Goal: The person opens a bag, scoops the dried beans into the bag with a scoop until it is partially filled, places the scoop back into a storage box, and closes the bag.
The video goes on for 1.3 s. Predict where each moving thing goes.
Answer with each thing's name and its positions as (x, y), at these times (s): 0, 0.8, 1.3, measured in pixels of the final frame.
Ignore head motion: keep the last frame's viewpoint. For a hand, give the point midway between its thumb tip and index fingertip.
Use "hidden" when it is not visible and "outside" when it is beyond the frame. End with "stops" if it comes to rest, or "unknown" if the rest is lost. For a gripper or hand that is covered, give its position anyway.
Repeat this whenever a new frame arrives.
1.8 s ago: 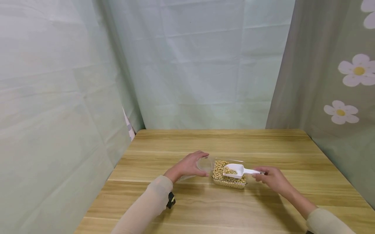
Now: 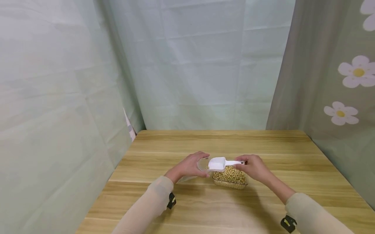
white plastic scoop: (221, 164) (243, 168) (247, 170)
right hand: (227, 165) (251, 170) (254, 171)

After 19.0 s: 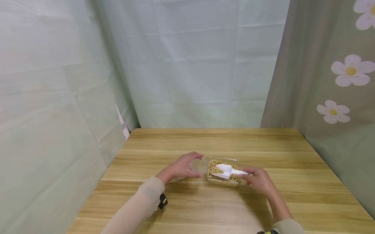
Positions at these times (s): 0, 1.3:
white plastic scoop: (228, 171) (213, 165)
right hand: (233, 174) (219, 168)

